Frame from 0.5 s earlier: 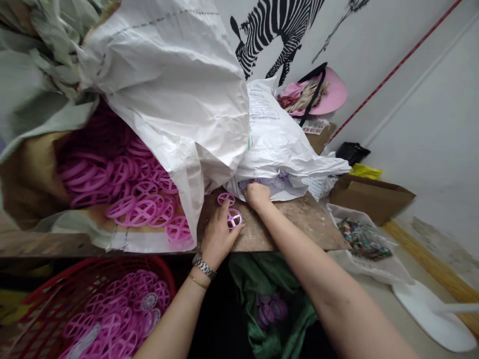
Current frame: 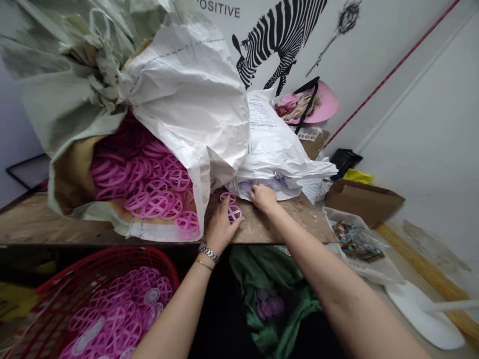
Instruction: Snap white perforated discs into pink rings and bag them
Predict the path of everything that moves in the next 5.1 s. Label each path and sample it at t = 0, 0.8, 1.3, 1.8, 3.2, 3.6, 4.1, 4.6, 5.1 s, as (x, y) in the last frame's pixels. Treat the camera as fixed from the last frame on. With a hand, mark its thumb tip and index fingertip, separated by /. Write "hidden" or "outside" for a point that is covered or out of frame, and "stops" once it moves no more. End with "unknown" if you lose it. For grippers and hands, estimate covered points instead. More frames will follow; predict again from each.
pink spoked ring: (234, 212) (234, 213) (249, 206) (255, 210) (257, 210) (259, 211) (259, 213) (264, 213) (272, 216)
white perforated disc: hidden (252, 190) (260, 206) (266, 204) (258, 210) (260, 213) (260, 214) (264, 213) (272, 216)
left hand: (240, 217)/(229, 195) (243, 218)/(230, 192) (258, 213)/(251, 187) (261, 210)/(259, 204) (260, 208)/(260, 204) (263, 210)/(263, 209) (265, 216)/(264, 208) (260, 210)/(260, 201) (237, 204)/(233, 193)
right hand: (249, 191)/(252, 191) (252, 187)/(257, 191) (264, 203)/(268, 207) (269, 201)/(271, 204) (265, 209)/(262, 205) (265, 209)/(263, 210) (263, 210)/(261, 210) (265, 209)/(262, 208) (274, 194)/(272, 195)

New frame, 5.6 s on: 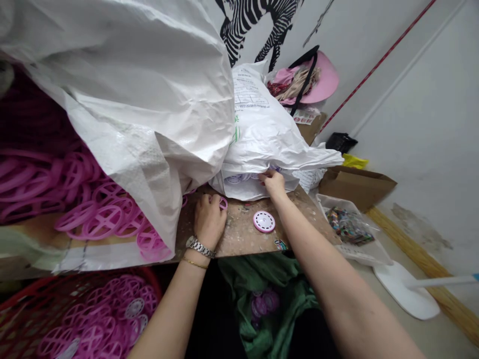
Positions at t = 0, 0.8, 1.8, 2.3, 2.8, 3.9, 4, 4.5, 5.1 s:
pink spoked ring: (219, 203) (233, 206) (235, 207) (240, 211) (240, 215) (249, 227) stops
white perforated disc: (263, 175) (260, 192) (236, 209) (240, 212) (240, 217) (249, 225) stops
white perforated disc: hidden hidden hidden hidden hidden (245, 184) (246, 186) (248, 199) (251, 223)
left hand: (224, 208)/(223, 203) (240, 209)/(235, 199) (239, 211)/(240, 202) (241, 213)/(242, 207) (239, 211)/(243, 213) (212, 208)/(209, 197) (211, 209)/(208, 199) (209, 213)/(204, 203) (221, 248)/(228, 235)
right hand: (258, 175)/(259, 175) (270, 194)/(265, 194) (247, 211)/(242, 196) (244, 211)/(242, 212) (242, 207)/(241, 213) (247, 189)/(247, 191) (249, 190)/(248, 192) (256, 204)/(250, 202) (261, 230)/(253, 224)

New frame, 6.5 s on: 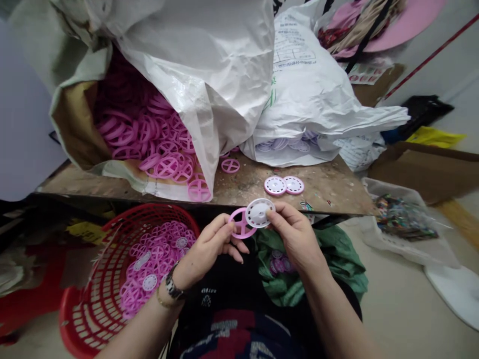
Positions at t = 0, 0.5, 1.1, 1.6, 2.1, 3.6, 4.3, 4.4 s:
pink spoked ring: (242, 222) (258, 216) (265, 214) (269, 210) (293, 223) hidden hidden hidden
white perforated disc: (260, 212) (262, 218) (267, 217) (271, 210) (293, 223) hidden hidden hidden
left hand: (235, 223)/(239, 231) (253, 216)/(259, 215) (262, 217)/(267, 216) (267, 208)/(270, 210) (259, 210)/(263, 197) (197, 188)/(194, 175) (186, 183)/(189, 174) (185, 181)/(188, 171)
right hand: (266, 211)/(262, 211) (267, 215)/(267, 211) (271, 217)/(267, 213) (273, 209)/(269, 205) (294, 220)/(288, 216) (233, 243)/(225, 237) (198, 203)/(192, 190) (199, 201)/(192, 190)

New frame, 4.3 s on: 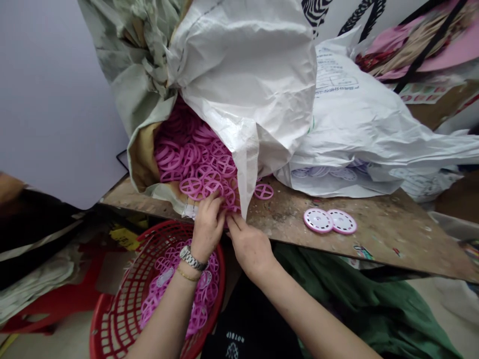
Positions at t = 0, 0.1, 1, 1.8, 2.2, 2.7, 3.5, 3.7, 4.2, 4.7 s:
pink spoked ring: (227, 208) (226, 207) (233, 219) (296, 219) (289, 205) (288, 203) (293, 207) (303, 212) (304, 213) (320, 222)
white perforated disc: hidden hidden hidden hidden hidden (341, 169) (330, 196) (315, 214) (309, 213) (320, 225)
left hand: (224, 208)/(227, 199) (222, 205)/(226, 196) (224, 196)/(230, 189) (293, 213)/(298, 210) (292, 201)/(287, 199) (291, 200)/(286, 198) (292, 203)/(294, 203) (298, 207)/(305, 205) (308, 215)/(305, 206) (318, 223)/(320, 223)
right hand: (234, 230)/(227, 214) (235, 228)/(227, 214) (236, 228)/(228, 223) (307, 233)/(293, 227) (337, 184)/(329, 180) (332, 170)/(329, 171) (349, 205)/(341, 203) (331, 223)/(318, 222) (329, 221)/(319, 203) (324, 224)/(319, 224)

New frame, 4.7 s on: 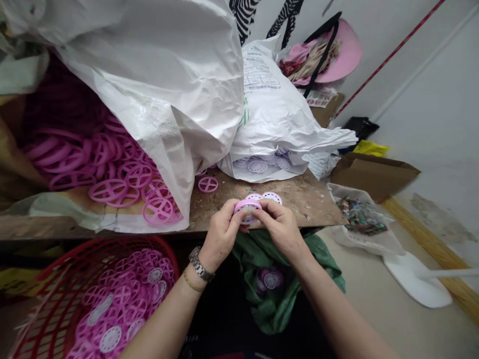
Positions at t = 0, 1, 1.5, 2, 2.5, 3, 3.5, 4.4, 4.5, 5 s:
pink spoked ring: (248, 209) (260, 231) (286, 239) (288, 195) (277, 192) (275, 190) stops
white perforated disc: (248, 212) (261, 234) (286, 240) (289, 194) (278, 190) (276, 187) (273, 185) stops
pink spoked ring: (208, 183) (208, 183) (208, 184) (212, 184) (222, 178) (245, 180) (240, 179) stops
left hand: (247, 210)/(250, 210) (259, 237)/(265, 225) (226, 196)/(226, 186) (222, 189)/(220, 184) (229, 175)/(228, 182) (244, 170)/(246, 175) (243, 173)/(242, 175) (240, 176)/(240, 174) stops
right hand: (252, 210)/(249, 211) (261, 233)/(257, 231) (289, 236)/(284, 228) (289, 191)/(287, 187) (280, 183)/(276, 183) (253, 176)/(251, 174) (256, 164)/(259, 161) (257, 161)/(258, 161) (258, 161)/(259, 162) (266, 161)/(270, 166)

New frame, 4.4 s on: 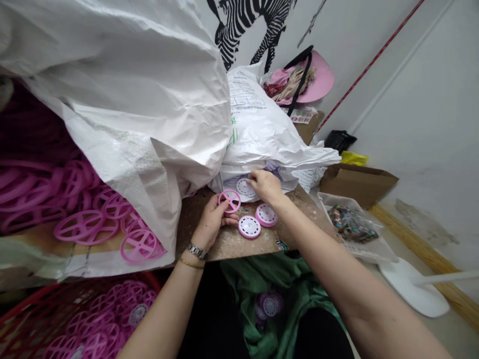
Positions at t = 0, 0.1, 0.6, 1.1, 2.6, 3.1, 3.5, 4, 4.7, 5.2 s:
pink spoked ring: (229, 201) (229, 202) (228, 201) (236, 204) (237, 204) (229, 218) stops
white perforated disc: (245, 186) (246, 187) (250, 187) (239, 204) (237, 205) (229, 217) stops
left hand: (231, 200)/(231, 197) (230, 200)/(231, 197) (232, 200)/(232, 197) (242, 207)/(238, 199) (241, 211)/(241, 199) (227, 200)/(229, 201) (224, 201)/(226, 200) (212, 201)/(216, 194) (210, 197)/(213, 189) (214, 207)/(215, 204)
right hand: (248, 181)/(249, 181) (249, 180)/(250, 181) (257, 183)/(261, 188) (245, 198)/(247, 201) (241, 208)/(237, 203) (250, 191)/(251, 186) (246, 191)/(252, 190) (252, 191)/(251, 194) (258, 197)/(257, 201) (258, 199)/(256, 203)

